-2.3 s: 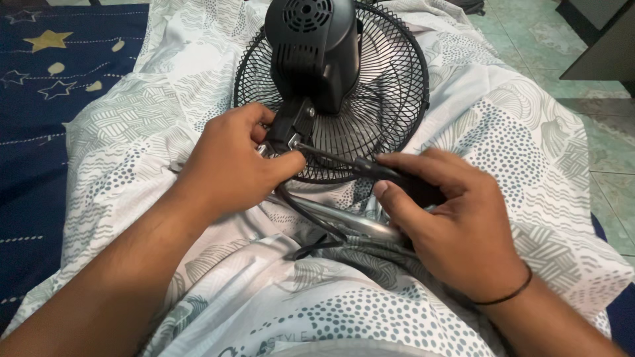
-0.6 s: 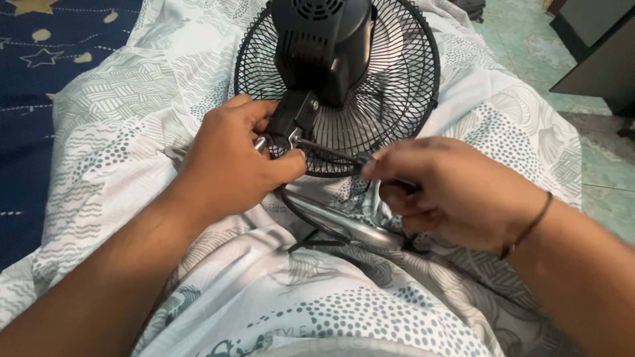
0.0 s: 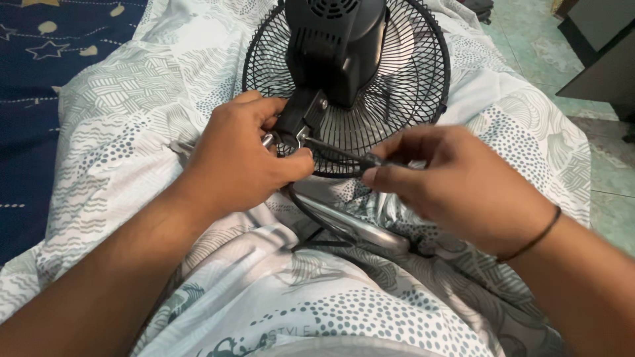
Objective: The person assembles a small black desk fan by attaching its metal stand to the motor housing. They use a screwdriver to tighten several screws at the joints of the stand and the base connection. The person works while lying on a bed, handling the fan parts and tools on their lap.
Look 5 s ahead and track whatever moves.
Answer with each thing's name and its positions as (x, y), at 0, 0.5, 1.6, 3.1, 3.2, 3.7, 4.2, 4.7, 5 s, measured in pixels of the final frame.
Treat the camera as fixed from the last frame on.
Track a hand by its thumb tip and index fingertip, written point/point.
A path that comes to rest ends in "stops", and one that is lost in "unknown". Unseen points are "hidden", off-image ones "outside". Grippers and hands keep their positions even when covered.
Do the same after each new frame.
black desk fan with metal stand: (333, 91) (334, 90) (330, 93) (334, 95) (336, 94) (336, 101) (342, 97) (343, 102) (338, 101)
black-handled screwdriver: (372, 162) (370, 170) (369, 162) (370, 159) (367, 158) (374, 120) (371, 121) (366, 165) (359, 166)
left hand: (305, 157)/(292, 125) (303, 157)/(292, 126) (272, 120)/(277, 128) (270, 123)/(279, 123) (273, 107)/(279, 128) (306, 24)/(296, 46) (346, 18)/(340, 3) (340, 43)/outside (334, 49)/outside
right hand: (379, 178)/(380, 170) (372, 164)/(366, 183) (378, 153)/(384, 189) (360, 153)/(372, 187) (360, 155)/(360, 185) (383, 119)/(385, 142) (365, 127)/(373, 137) (357, 183)/(369, 196) (358, 152)/(339, 179)

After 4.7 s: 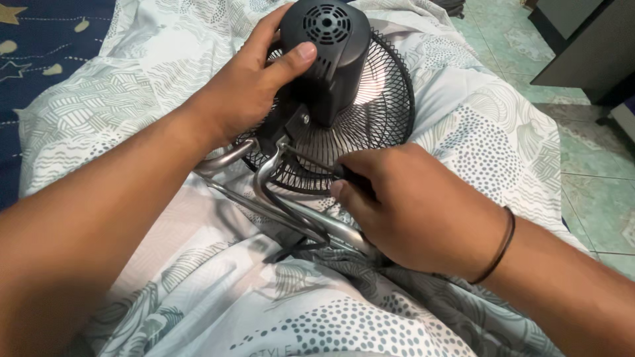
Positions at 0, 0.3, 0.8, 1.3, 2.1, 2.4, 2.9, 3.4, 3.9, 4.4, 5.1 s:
black desk fan with metal stand: (317, 109) (312, 110) (320, 110) (351, 68) (355, 101) (351, 96) (318, 105) (308, 109) stops
black-handled screwdriver: (342, 173) (334, 175) (342, 158) (316, 151) (297, 169) (290, 169) (286, 186) (297, 186) (289, 189) (283, 189) (287, 185)
left hand: (308, 52)/(301, 7) (302, 59)/(301, 4) (367, 65)/(335, 31) (360, 18)/(352, 12) (275, 153)/(255, 119) (225, 139)/(231, 118) (201, 134)/(209, 133) (202, 139)/(211, 138) (200, 142)/(210, 139) (205, 136)/(218, 127) (210, 143)/(219, 132)
right hand: (334, 192)/(349, 203) (332, 161)/(315, 190) (333, 158)/(343, 174) (316, 159)/(328, 169) (279, 173)/(296, 185) (284, 183)/(303, 183) (290, 206)/(303, 200) (294, 197)/(298, 205) (292, 178)/(294, 214) (284, 184)/(288, 216) (293, 177)/(293, 213)

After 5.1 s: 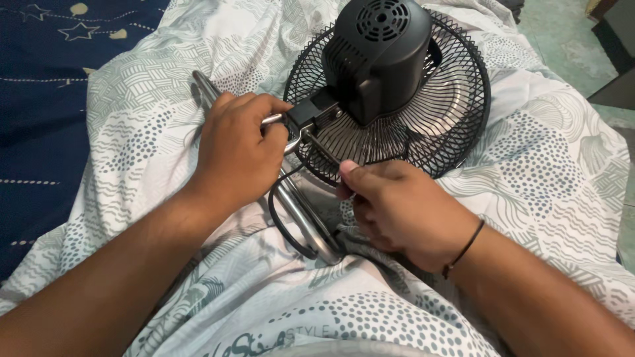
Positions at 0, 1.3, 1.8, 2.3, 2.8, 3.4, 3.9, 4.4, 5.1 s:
black desk fan with metal stand: (372, 101) (373, 101) (373, 103) (374, 100) (374, 100) (362, 98) (368, 91) (414, 111) (417, 112)
black-handled screwdriver: (342, 173) (343, 181) (344, 178) (382, 167) (471, 50) (456, 74) (496, 61) (532, 116) (530, 129)
left hand: (276, 124)/(284, 114) (276, 128)/(288, 113) (277, 129)/(291, 109) (278, 123)/(285, 105) (286, 125)/(281, 102) (246, 60)/(247, 75) (246, 70)/(228, 29) (264, 46)/(234, 43) outside/(221, 39)
right hand: (350, 166)/(345, 201) (328, 181)/(334, 213) (351, 171)/(347, 203) (386, 161)/(379, 197) (442, 27)/(430, 62) (426, 67)/(423, 80) (482, 49)/(460, 69) (511, 98)/(485, 120) (507, 135)/(481, 138)

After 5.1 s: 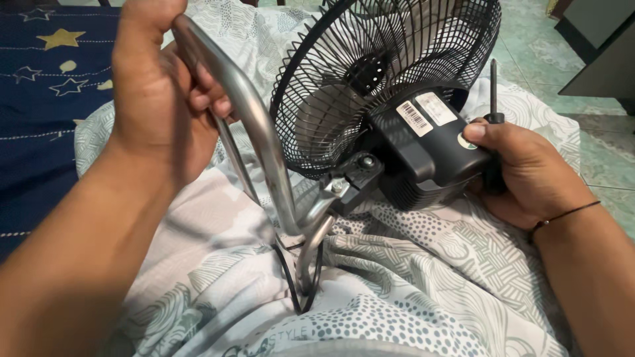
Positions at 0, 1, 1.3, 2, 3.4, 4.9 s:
black desk fan with metal stand: (382, 119) (373, 125) (377, 126) (373, 120) (311, 96) (365, 113)
black-handled screwdriver: (494, 121) (484, 123) (488, 119) (491, 109) (397, 151) (364, 173)
left hand: outside/(192, 76) (162, 43)/(160, 117) (159, 50)/(152, 124) (166, 37)/(153, 105) (269, 110)/(236, 102) (290, 175)/(275, 150)
right hand: (473, 129)/(452, 135) (464, 134)/(447, 139) (463, 130)/(450, 140) (457, 114)/(448, 126) (380, 164)/(378, 169) (364, 187)/(367, 164)

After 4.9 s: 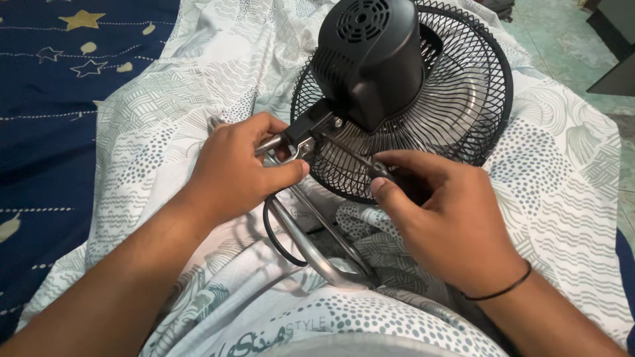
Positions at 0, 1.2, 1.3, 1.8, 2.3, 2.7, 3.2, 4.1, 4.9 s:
black desk fan with metal stand: (382, 109) (382, 111) (382, 110) (379, 110) (379, 79) (361, 82) (343, 64) (298, 78) (300, 85)
black-handled screwdriver: (379, 172) (353, 191) (353, 190) (521, 108) (586, 65) (481, 69) (393, 155) stops
left hand: (303, 170)/(289, 144) (311, 167)/(291, 137) (309, 167)/(289, 136) (306, 170)/(288, 140) (260, 126)/(264, 110) (259, 120)/(271, 126) (240, 107)/(254, 109) (285, 132)/(290, 158) (186, 52)/(227, 74)
right hand: (378, 186)/(382, 162) (346, 207)/(352, 198) (342, 199)/(345, 203) (494, 129)/(498, 133) (599, 10)/(570, 29) (481, 49)/(452, 49) (391, 143)/(397, 156) (372, 63)/(360, 69) (243, 213)/(246, 211)

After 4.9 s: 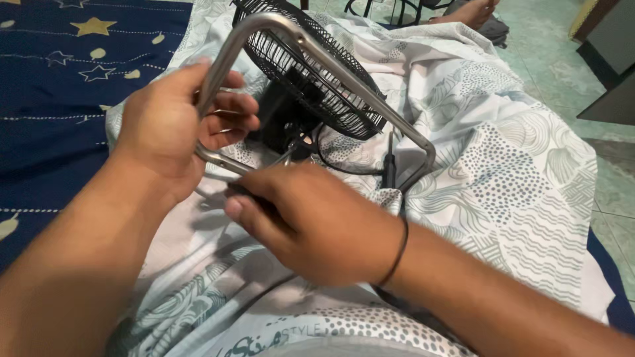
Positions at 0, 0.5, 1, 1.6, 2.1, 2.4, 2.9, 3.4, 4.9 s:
black desk fan with metal stand: (303, 94) (311, 105) (285, 92) (307, 91) (299, 93) (303, 92) (309, 100) (319, 104) (327, 113)
small black rubber foot: hidden hidden hidden hidden hidden hidden (549, 113) (444, 142) (442, 39)
left hand: (197, 59)/(234, 81) (262, 19)/(271, 66) (133, 24)/(134, 70) (158, 32)/(150, 45) (126, 39)/(135, 72) (135, 29)/(152, 66) (216, 20)/(212, 67) (263, 58)/outside (445, 33)/(451, 20)
right hand: (242, 212)/(245, 211) (252, 228)/(248, 214) (424, 151)/(424, 139) (451, 53)/(437, 63) (392, 102)/(395, 99) (393, 84)/(402, 82) (565, 105)/(537, 101) (466, 133)/(435, 129) (454, 45)/(453, 35)

